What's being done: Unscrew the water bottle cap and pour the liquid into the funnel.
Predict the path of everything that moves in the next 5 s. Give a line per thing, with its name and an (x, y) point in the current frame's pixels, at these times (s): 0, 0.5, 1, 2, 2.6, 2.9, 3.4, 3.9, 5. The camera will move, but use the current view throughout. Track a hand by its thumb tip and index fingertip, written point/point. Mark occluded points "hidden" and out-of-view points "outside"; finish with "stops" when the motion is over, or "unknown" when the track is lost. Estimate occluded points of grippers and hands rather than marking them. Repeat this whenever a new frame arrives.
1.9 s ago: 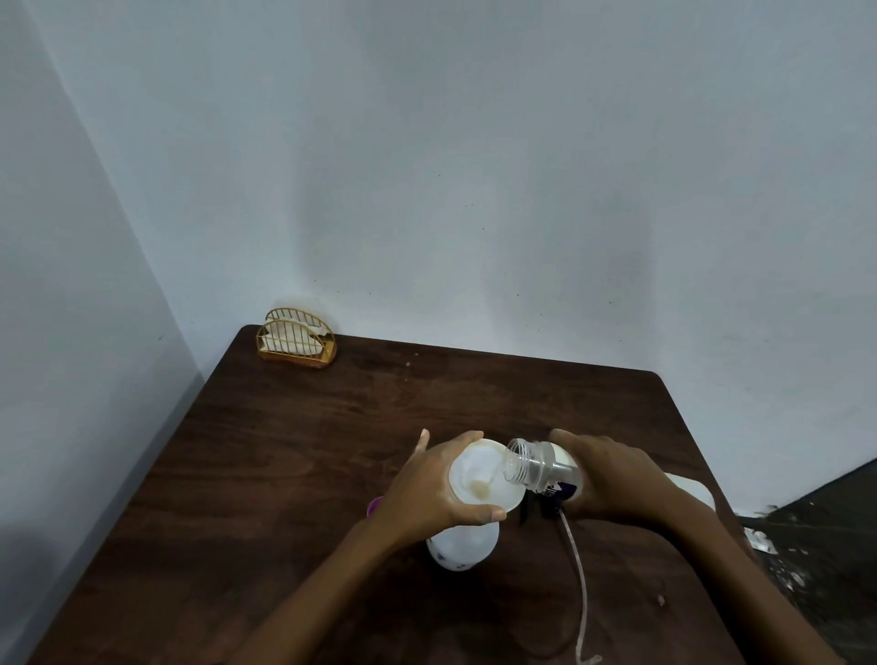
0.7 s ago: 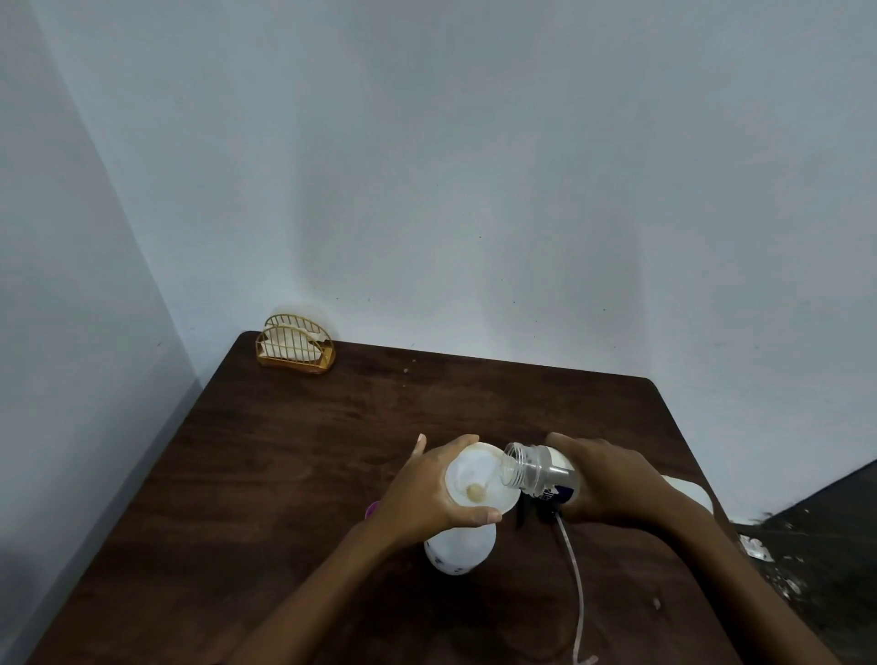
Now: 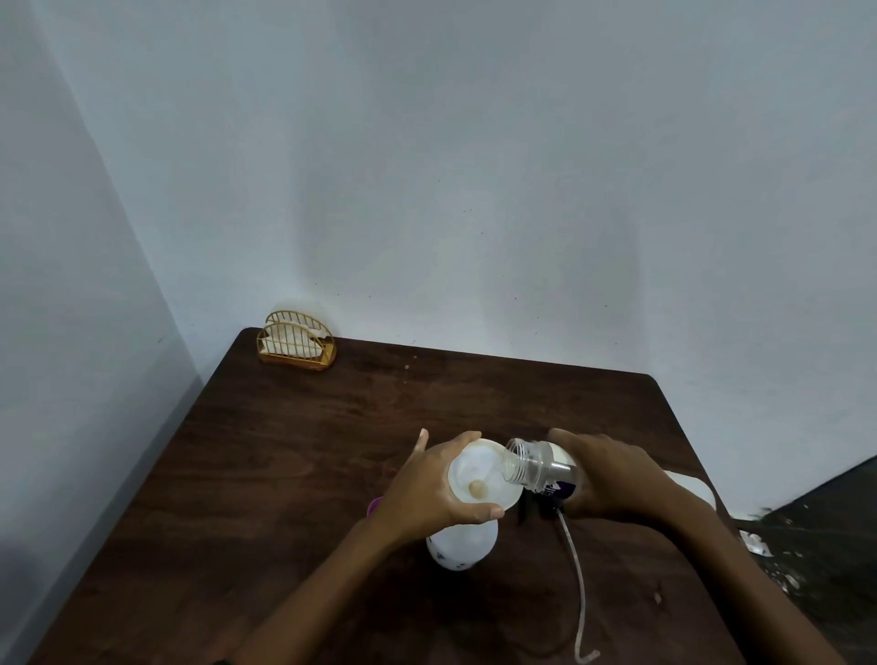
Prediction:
clear water bottle: (603, 479) (605, 477) (607, 473) (606, 467) (608, 464) (608, 463) (608, 465) (607, 464) (585, 478)
left hand: (507, 503)/(487, 429) (507, 506)/(488, 432) (506, 506)/(489, 432) (505, 504)/(485, 429) (507, 503)/(486, 428) (507, 504)/(485, 427) (507, 504)/(487, 431) (507, 504)/(486, 429) (502, 510)/(471, 417)
right hand: (553, 499)/(549, 460) (555, 500)/(553, 459) (561, 500)/(558, 459) (563, 496)/(552, 448) (564, 491)/(561, 449) (564, 491)/(552, 443) (565, 493)/(556, 447) (565, 492)/(552, 446) (545, 499)/(535, 447)

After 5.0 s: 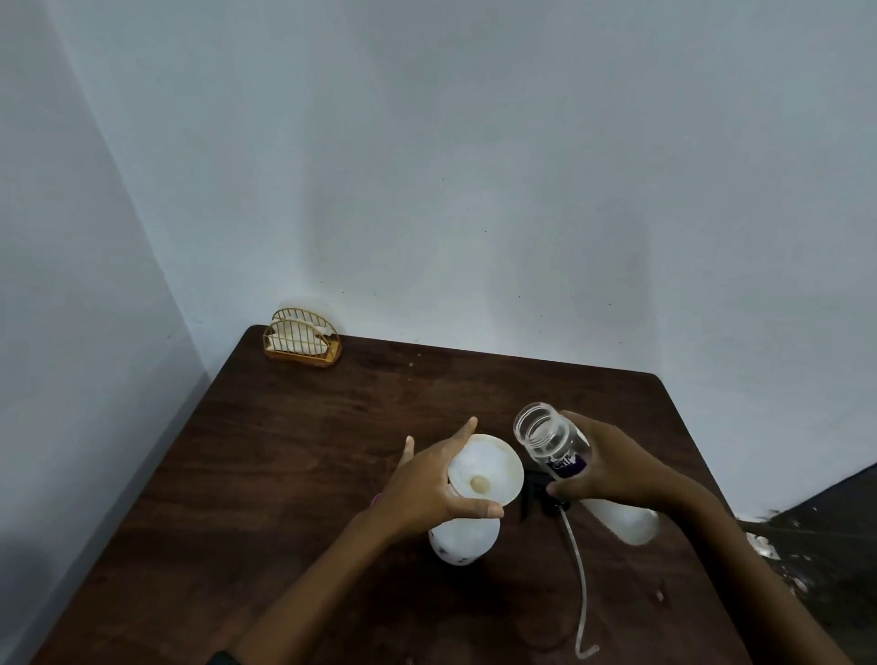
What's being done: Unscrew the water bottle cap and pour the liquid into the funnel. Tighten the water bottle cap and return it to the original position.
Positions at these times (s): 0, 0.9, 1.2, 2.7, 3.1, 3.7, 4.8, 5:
clear water bottle: (586, 473) (599, 439) (596, 446) (600, 459) (605, 459) (591, 469) (572, 366) (558, 350)
purple bottle cap: (377, 500) hidden hidden hidden hidden hidden (562, 238) (602, 244)
left hand: (504, 504)/(475, 412) (457, 522)/(445, 434) (495, 518)/(478, 420) (495, 502)/(478, 423) (494, 503)/(479, 423) (492, 474)/(468, 403) (559, 253)/(544, 224) (599, 275)/(583, 238)
right hand: (547, 493)/(537, 443) (582, 432)/(578, 410) (562, 444)/(567, 417) (558, 490)/(549, 452) (563, 492)/(553, 451) (556, 492)/(541, 448) (545, 353)/(551, 329) (518, 331)/(541, 293)

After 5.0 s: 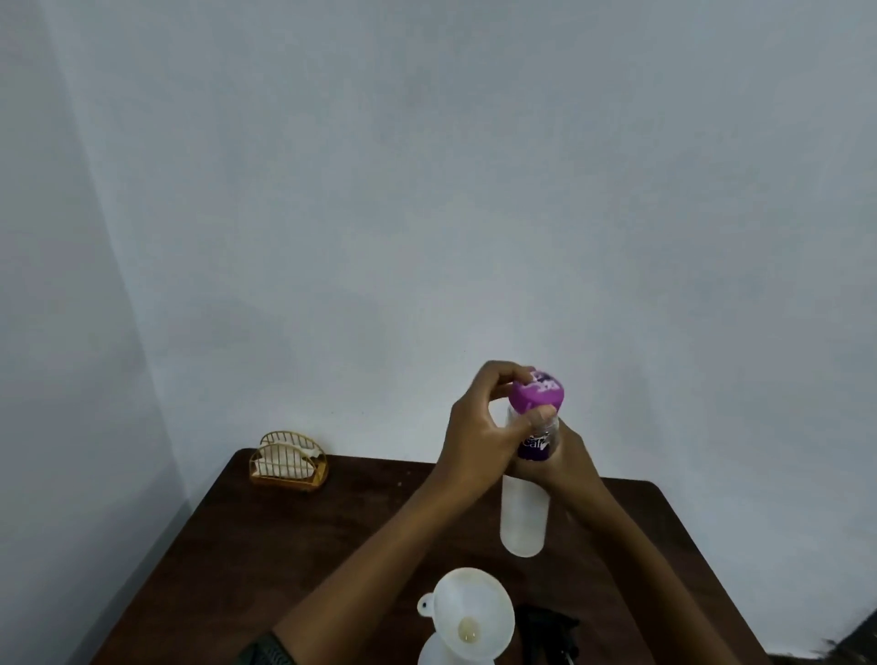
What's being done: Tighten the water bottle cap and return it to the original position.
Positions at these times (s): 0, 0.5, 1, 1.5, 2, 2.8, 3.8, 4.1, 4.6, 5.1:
clear water bottle: (529, 474) (518, 478) (510, 452) (513, 454) (508, 443) (496, 437) (488, 433) (490, 428) (491, 432) (482, 436)
purple bottle cap: (536, 392) (522, 392) (508, 367) (510, 365) (503, 352) (494, 336) (489, 332) (494, 329) (495, 331) (481, 335)
left hand: (551, 406)/(532, 374) (497, 382)/(523, 368) (530, 383)/(493, 350) (508, 382)/(515, 344) (511, 371)/(502, 335) (511, 347)/(497, 317) (498, 345)/(491, 313) (450, 316)/(476, 292) (471, 329)/(463, 313) (492, 343)/(468, 305)
right hand: (490, 457)/(508, 418) (479, 456)/(496, 416) (471, 427)/(494, 381) (472, 423)/(499, 380) (465, 416)/(487, 371) (454, 400)/(477, 358) (444, 393)/(474, 352) (449, 389)/(476, 349) (449, 393)/(476, 352) (437, 398)/(464, 353)

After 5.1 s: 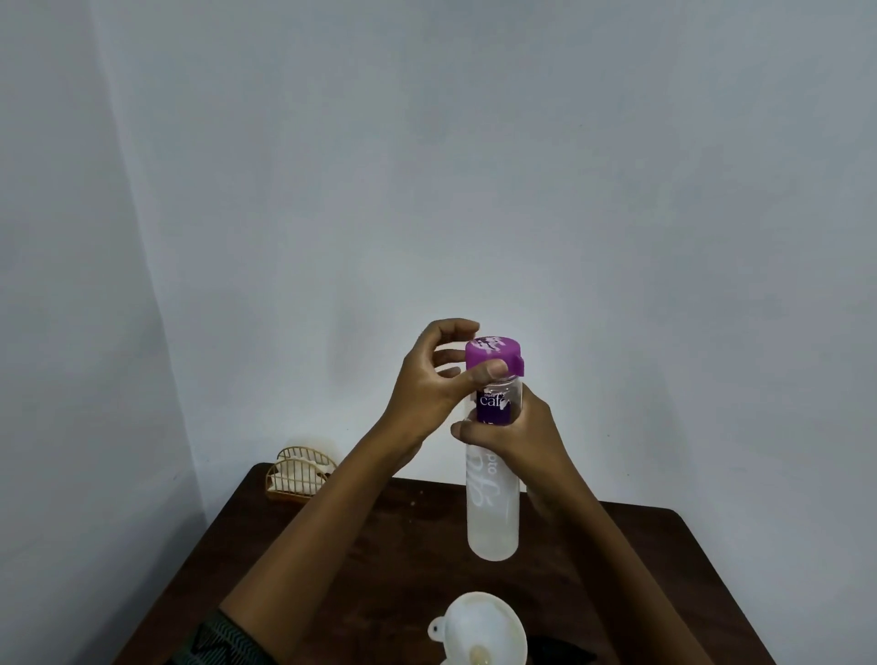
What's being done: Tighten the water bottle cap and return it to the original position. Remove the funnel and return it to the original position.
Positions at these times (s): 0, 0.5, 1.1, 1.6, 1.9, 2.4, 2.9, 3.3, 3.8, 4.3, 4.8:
clear water bottle: (493, 457) (489, 460) (466, 475) (454, 505) (428, 490) (371, 443) (370, 458) stops
purple bottle cap: (493, 357) (491, 359) (488, 368) (459, 374) (428, 359) (377, 399) (375, 419) stops
left hand: (504, 365)/(481, 326) (501, 352)/(495, 330) (523, 399)/(525, 371) (503, 405)/(509, 389) (461, 383)/(473, 370) (361, 401)/(357, 372) (331, 461)/(338, 450) (379, 497)/(389, 485) (447, 612)/(446, 625) (442, 611)/(439, 636) (442, 614)/(443, 640)
right hand: (449, 418)/(476, 374) (448, 425)/(466, 385) (437, 461)/(434, 421) (427, 477)/(391, 450) (395, 454)/(366, 441) (355, 433)/(370, 402) (357, 448)/(379, 435) (402, 448)/(406, 444) (532, 636)/(521, 633) (512, 616)/(497, 610) (512, 617)/(498, 599)

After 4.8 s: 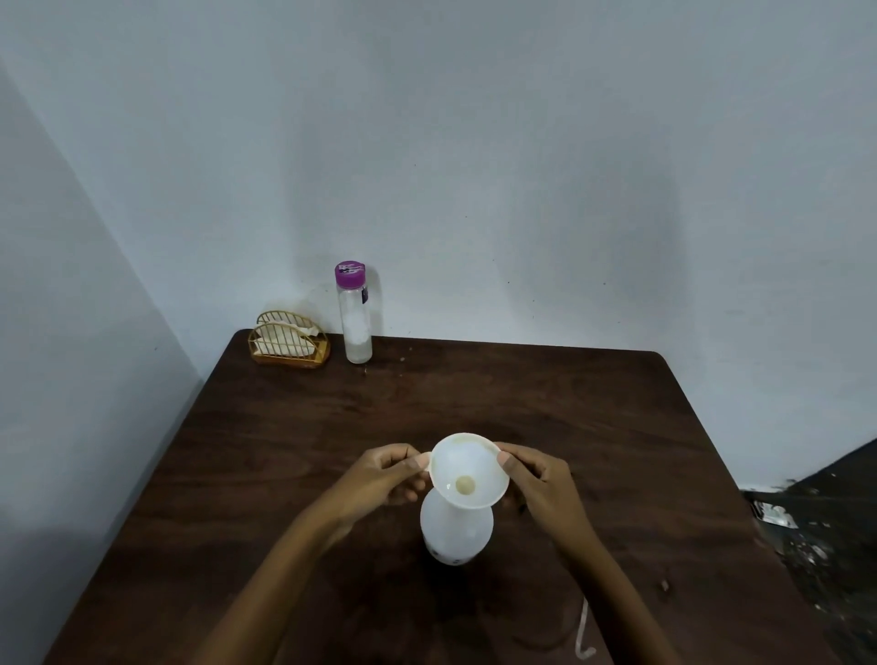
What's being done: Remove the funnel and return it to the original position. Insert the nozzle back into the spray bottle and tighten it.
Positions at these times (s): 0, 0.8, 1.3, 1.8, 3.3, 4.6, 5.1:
white plastic funnel: (469, 472) (465, 472) (462, 384) (416, 346) (397, 348) stops
black spray nozzle with tube: (534, 474) (534, 474) (534, 474) (534, 474) (540, 478) (644, 358) (642, 379)
left hand: (430, 454)/(432, 474) (425, 458)/(425, 486) (403, 373)/(414, 398) (361, 475)/(360, 410) (393, 476)/(386, 447) (456, 461)/(459, 457) (463, 476)/(466, 470)
right hand: (499, 452)/(485, 439) (497, 452)/(479, 441) (497, 381)/(482, 363) (442, 351)/(436, 341) (543, 494)/(560, 503) (609, 366)/(605, 351) (610, 385)/(607, 368)

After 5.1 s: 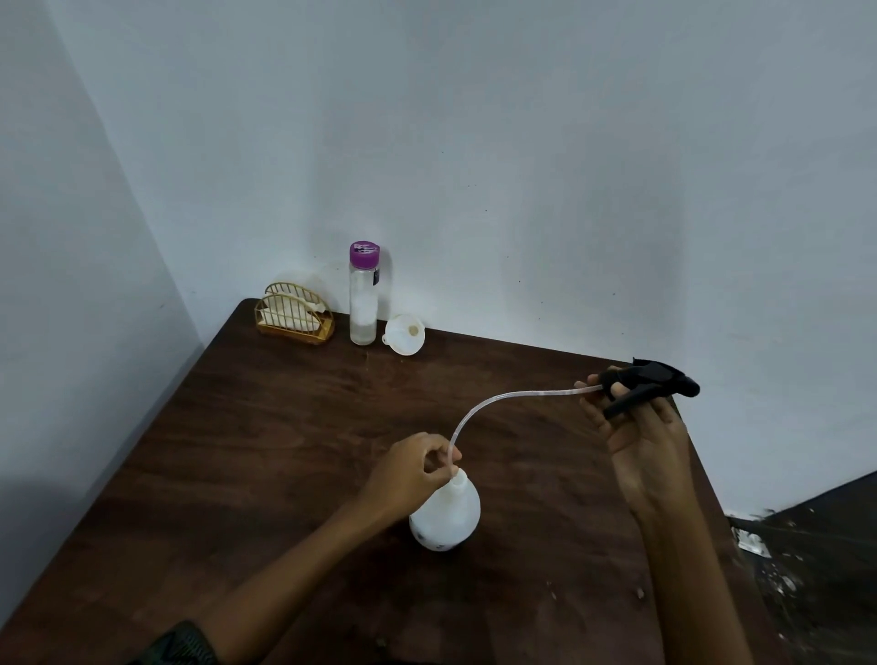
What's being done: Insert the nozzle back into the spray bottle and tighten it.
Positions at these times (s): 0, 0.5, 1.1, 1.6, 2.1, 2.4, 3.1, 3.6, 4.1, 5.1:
black spray nozzle with tube: (650, 384) (585, 388) (468, 458) (454, 478) (455, 480) (455, 480) (452, 473) (452, 473) (453, 475) (461, 457)
left hand: (458, 464)/(461, 458) (465, 472)/(463, 444) (461, 484)/(460, 462) (449, 491)/(453, 461) (450, 489)/(459, 462) (450, 490)/(457, 466) (449, 491)/(449, 467) (451, 495)/(447, 467) (454, 494)/(449, 467) (457, 503)/(436, 453)
right hand: (614, 389)/(613, 371) (576, 394)/(567, 378) (460, 466)/(454, 450) (441, 481)/(454, 470) (435, 485)/(453, 468) (444, 489)/(455, 472) (434, 487)/(459, 478) (441, 496)/(457, 477) (443, 501)/(458, 478) (431, 479)/(461, 472)

